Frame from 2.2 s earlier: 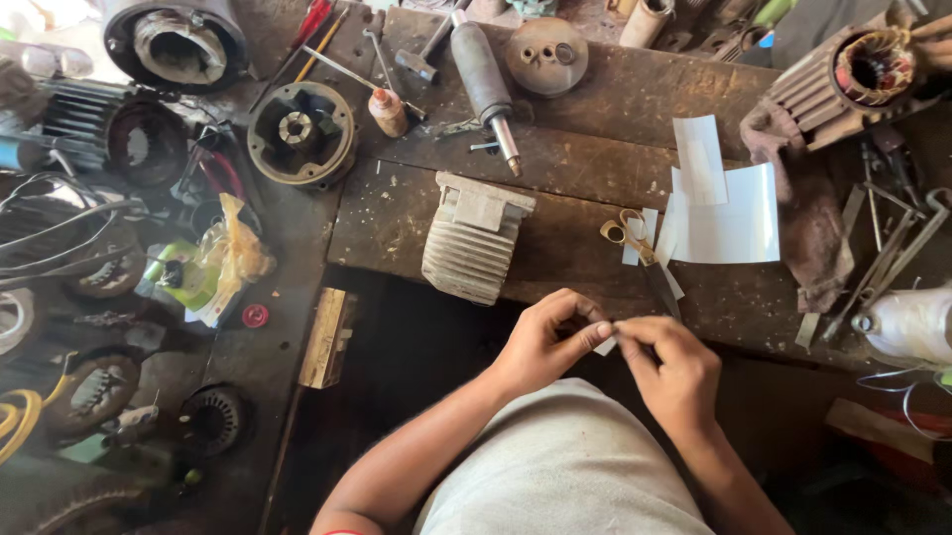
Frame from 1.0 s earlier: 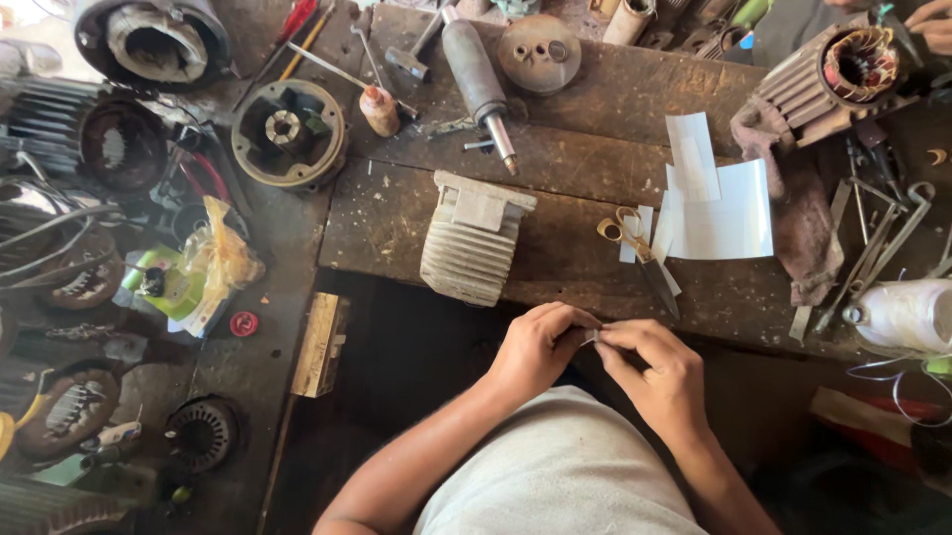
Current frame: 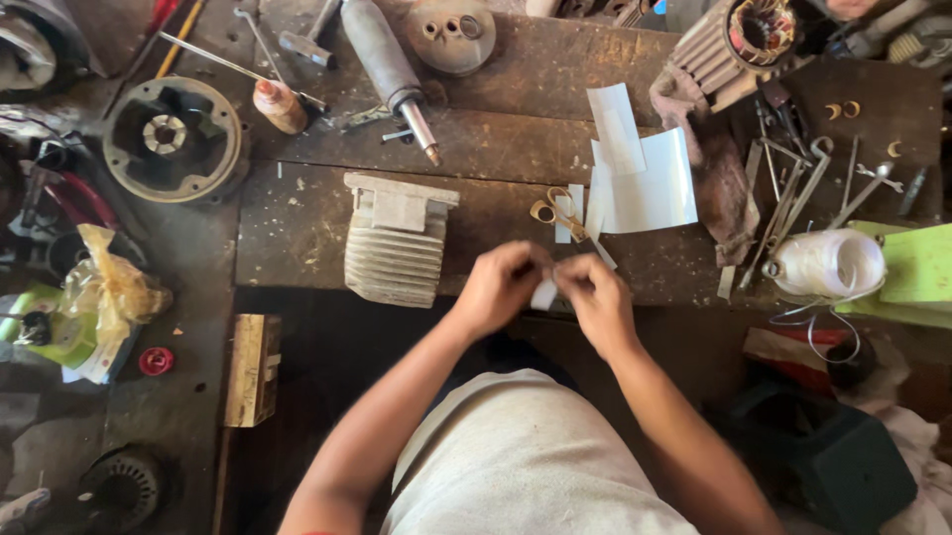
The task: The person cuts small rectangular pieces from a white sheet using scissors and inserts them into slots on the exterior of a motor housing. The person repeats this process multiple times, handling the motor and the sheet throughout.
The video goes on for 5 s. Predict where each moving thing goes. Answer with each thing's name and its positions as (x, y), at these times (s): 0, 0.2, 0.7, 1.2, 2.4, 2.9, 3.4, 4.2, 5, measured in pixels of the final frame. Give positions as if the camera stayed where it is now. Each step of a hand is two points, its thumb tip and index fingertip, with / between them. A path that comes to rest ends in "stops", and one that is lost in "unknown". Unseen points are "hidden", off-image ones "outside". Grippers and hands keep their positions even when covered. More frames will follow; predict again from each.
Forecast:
finned silver motor housing: (397, 239) (397, 239) (397, 239) (397, 239) (397, 239) (397, 239) (397, 239) (397, 239) (407, 220)
brass-handled scissors: (573, 227) (566, 227) (564, 253) (570, 257) (588, 253) (574, 246) (565, 243) (568, 220) (568, 220)
small white paper strip: (544, 291) (534, 273) (514, 235) (518, 238) (510, 236) (517, 237) (511, 234) (500, 266) (440, 244)
left hand: (542, 276)/(541, 268) (532, 234)/(532, 230) (521, 271)/(528, 246) (528, 275)/(534, 248) (540, 243)/(534, 242) (522, 279)/(531, 248) (524, 274)/(528, 259) (485, 263)/(481, 258) (418, 258)/(372, 222)
right hand: (560, 276)/(564, 271) (555, 242)/(569, 212) (550, 251)/(552, 240) (555, 248)/(555, 244) (561, 234)/(570, 236) (543, 235)/(543, 229) (545, 236)/(548, 226) (500, 275)/(502, 248) (435, 239)/(435, 231)

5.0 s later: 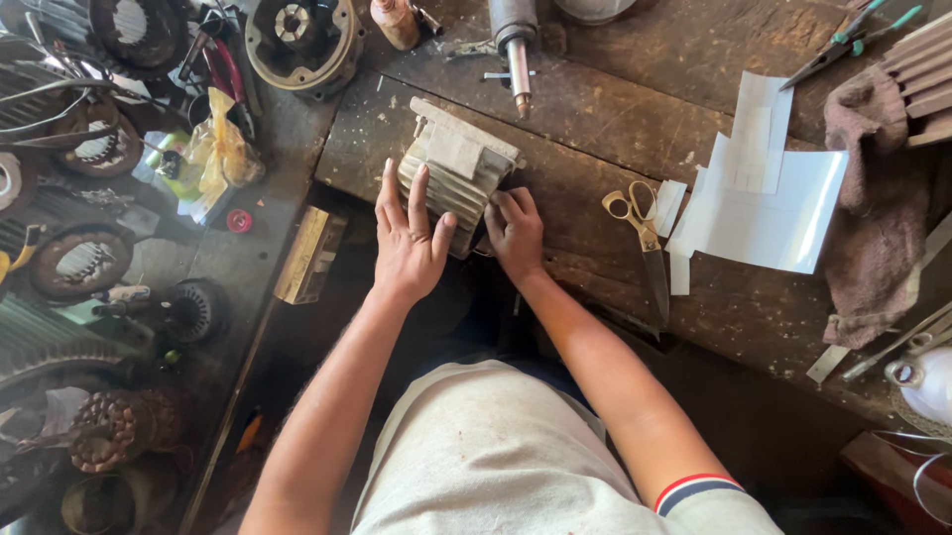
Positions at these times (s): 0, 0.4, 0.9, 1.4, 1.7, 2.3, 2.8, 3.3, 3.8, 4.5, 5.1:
finned silver motor housing: (454, 175) (454, 174) (455, 172) (458, 169) (458, 167) (459, 168) (454, 171) (458, 168) (454, 174) (465, 201) (461, 189)
left hand: (453, 216)/(419, 166) (451, 214)/(418, 165) (450, 213)/(419, 164) (448, 208)/(419, 158) (450, 207)/(421, 157) (453, 210)/(424, 160) (451, 212)/(422, 163) (454, 212)/(421, 162) (465, 251)/(418, 164) (423, 253)/(422, 208) (413, 208)/(417, 175)
right hand: (490, 204)/(492, 196) (483, 200)/(491, 186) (494, 214)/(499, 200) (503, 213)/(510, 201) (490, 216)/(493, 205) (480, 207)/(488, 194) (488, 225)/(497, 205) (485, 212)/(491, 202) (514, 200)/(494, 197) (552, 196)/(549, 190) (568, 204)/(550, 203)

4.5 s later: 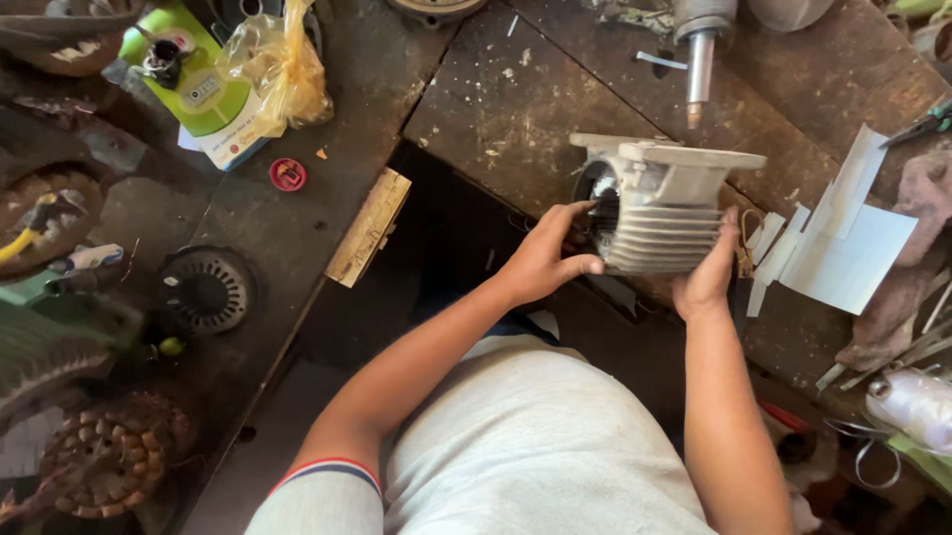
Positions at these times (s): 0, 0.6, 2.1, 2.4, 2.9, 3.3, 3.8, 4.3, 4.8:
finned silver motor housing: (657, 207) (650, 192) (637, 183) stops
small white paper strip: (763, 238) (763, 238) (777, 311) (784, 331) (812, 338) (801, 346) (759, 340) (744, 350) (726, 357)
left hand: (597, 254)/(588, 200) (635, 215)/(616, 168) (881, 362)/(894, 339) (884, 385)/(901, 377) (906, 392)/(912, 388) (914, 401)/(897, 383) (837, 410)/(881, 383) (814, 394)/(837, 382) (808, 386)/(813, 380)
right hand: (743, 215)/(696, 196) (716, 214)/(679, 204) (884, 349)/(895, 335) (901, 392)/(924, 385) (946, 415)/outside (922, 396)/(936, 387) (835, 380)/(845, 378) (831, 397)/(849, 389) (827, 387)/(841, 389)

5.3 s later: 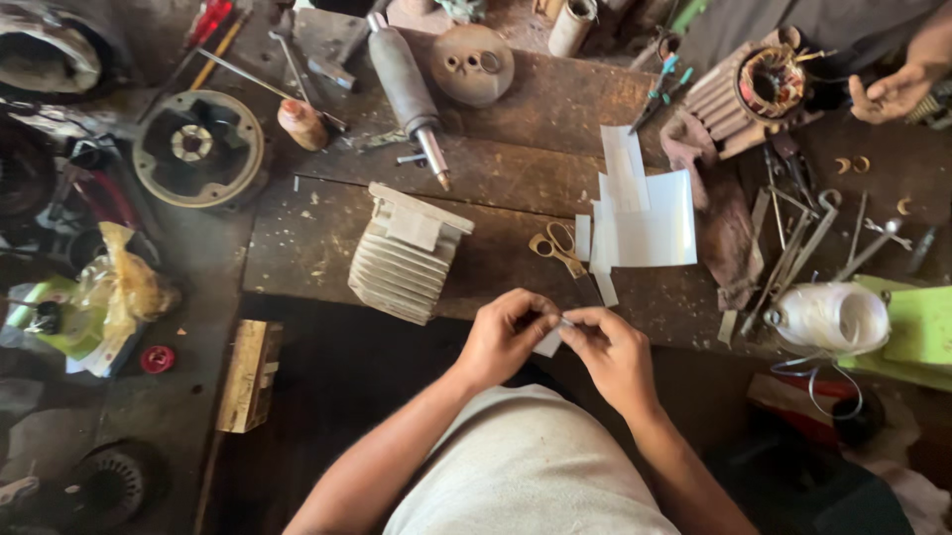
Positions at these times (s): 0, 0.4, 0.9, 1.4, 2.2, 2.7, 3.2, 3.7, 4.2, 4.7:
finned silver motor housing: (408, 253) (408, 253) (408, 253) (408, 253) (408, 253) (408, 253) (408, 253) (408, 253) (408, 253) (428, 226)
brass-handled scissors: (571, 262) (571, 255) (570, 266) (572, 271) (599, 288) (584, 271) (575, 269) (566, 270) (598, 231) (598, 231)
small white paper strip: (550, 339) (534, 290) (520, 248) (521, 250) (550, 285) (513, 259) (521, 261) (514, 261) (549, 272) (478, 269)
left hand: (554, 320)/(549, 314) (537, 259)/(536, 251) (528, 289)/(534, 258) (529, 288)/(535, 264) (551, 271)/(546, 266) (538, 279)/(536, 273) (529, 296)/(537, 267) (532, 292)/(537, 277) (531, 270)/(533, 257) (441, 259)/(412, 222)
right hand: (568, 328)/(573, 319) (557, 263)/(569, 233) (552, 263)/(558, 251) (561, 266)/(558, 258) (564, 275)/(567, 271) (567, 261)/(578, 260) (549, 260)/(552, 245) (555, 263)/(555, 255) (545, 286)/(557, 256) (473, 274)/(472, 260)

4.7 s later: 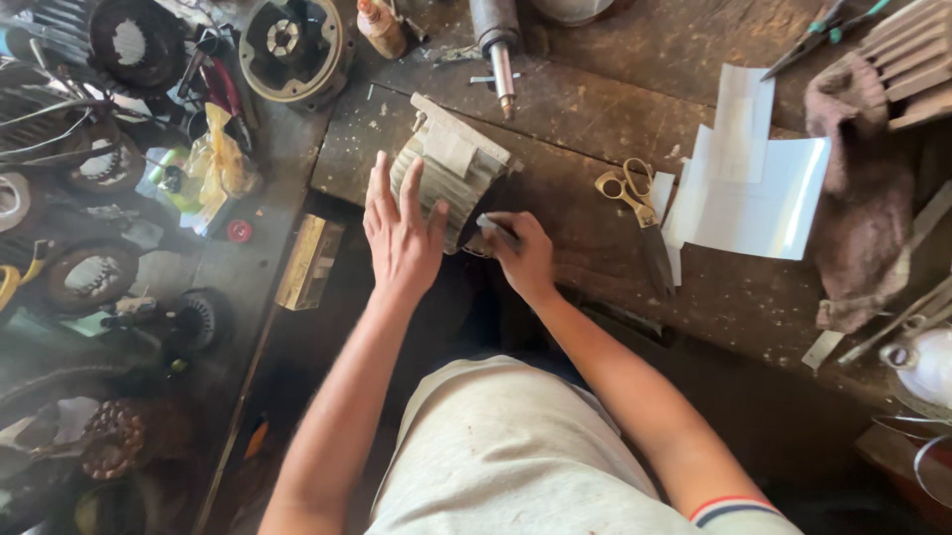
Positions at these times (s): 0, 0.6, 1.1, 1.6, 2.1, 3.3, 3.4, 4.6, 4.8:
small white paper strip: (495, 227) (484, 212) (489, 220) hidden hidden hidden hidden hidden hidden
small white paper strip: (660, 195) (660, 195) (660, 195) (660, 195) (660, 195) (605, 296) (609, 307) (592, 316) (568, 304)
left hand: (442, 206)/(415, 162) (447, 203)/(418, 159) (413, 176)/(387, 144) (411, 180)/(407, 162) (412, 182)/(412, 164) (589, 320)/(596, 294) (599, 325)/(605, 305) (554, 345)/(556, 323) (524, 334)/(529, 292)
right hand: (489, 231)/(491, 216) (471, 208)/(479, 201) (477, 221)/(485, 216) (477, 219)/(480, 211) (480, 243)/(471, 213) (622, 300)/(629, 288) (620, 319)/(626, 307) (582, 330)/(590, 331) (559, 326)/(566, 303)

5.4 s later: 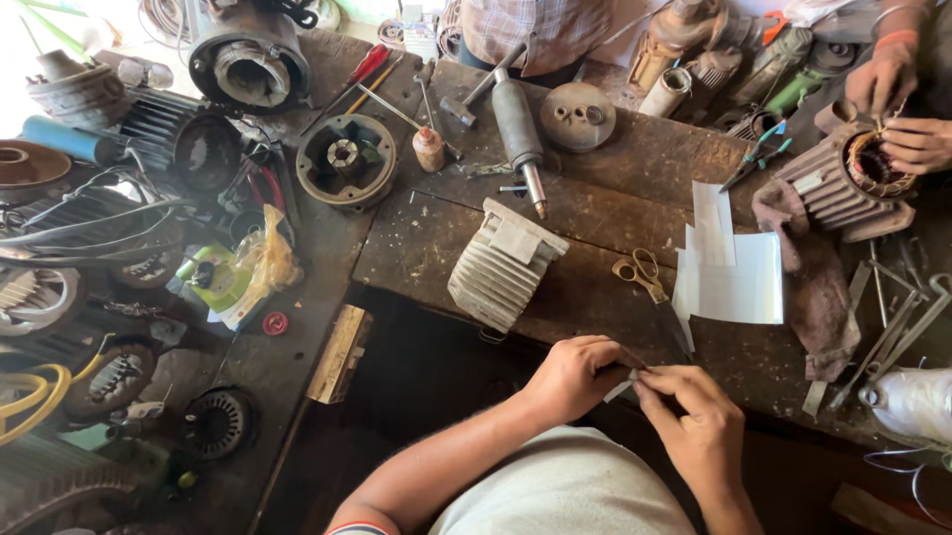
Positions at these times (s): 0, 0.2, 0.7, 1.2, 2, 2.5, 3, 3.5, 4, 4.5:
brass-handled scissors: (654, 290) (654, 290) (654, 290) (653, 284) (658, 319) (659, 312) (695, 338) (670, 315) (662, 317) (643, 313)
small white paper strip: (620, 388) (617, 398) (636, 389) (623, 341) (610, 291) (610, 288) (645, 316) (605, 283) (608, 298) (598, 292)
left hand: (628, 379)/(630, 366) (630, 383)/(629, 370) (637, 371)/(633, 364) (630, 289)/(632, 287) (614, 324)/(630, 297) (623, 314)/(627, 306) (645, 307)/(630, 294) (626, 307)/(636, 292) (612, 328)/(624, 301) (616, 322)/(620, 313)
right hand: (641, 387)/(648, 375) (641, 380)/(651, 377) (654, 368)/(659, 363) (650, 287)/(664, 268) (647, 294)/(649, 287) (650, 291)/(656, 286) (661, 304)/(661, 299) (663, 294)/(673, 293) (643, 297)/(647, 288) (643, 296)/(648, 294)

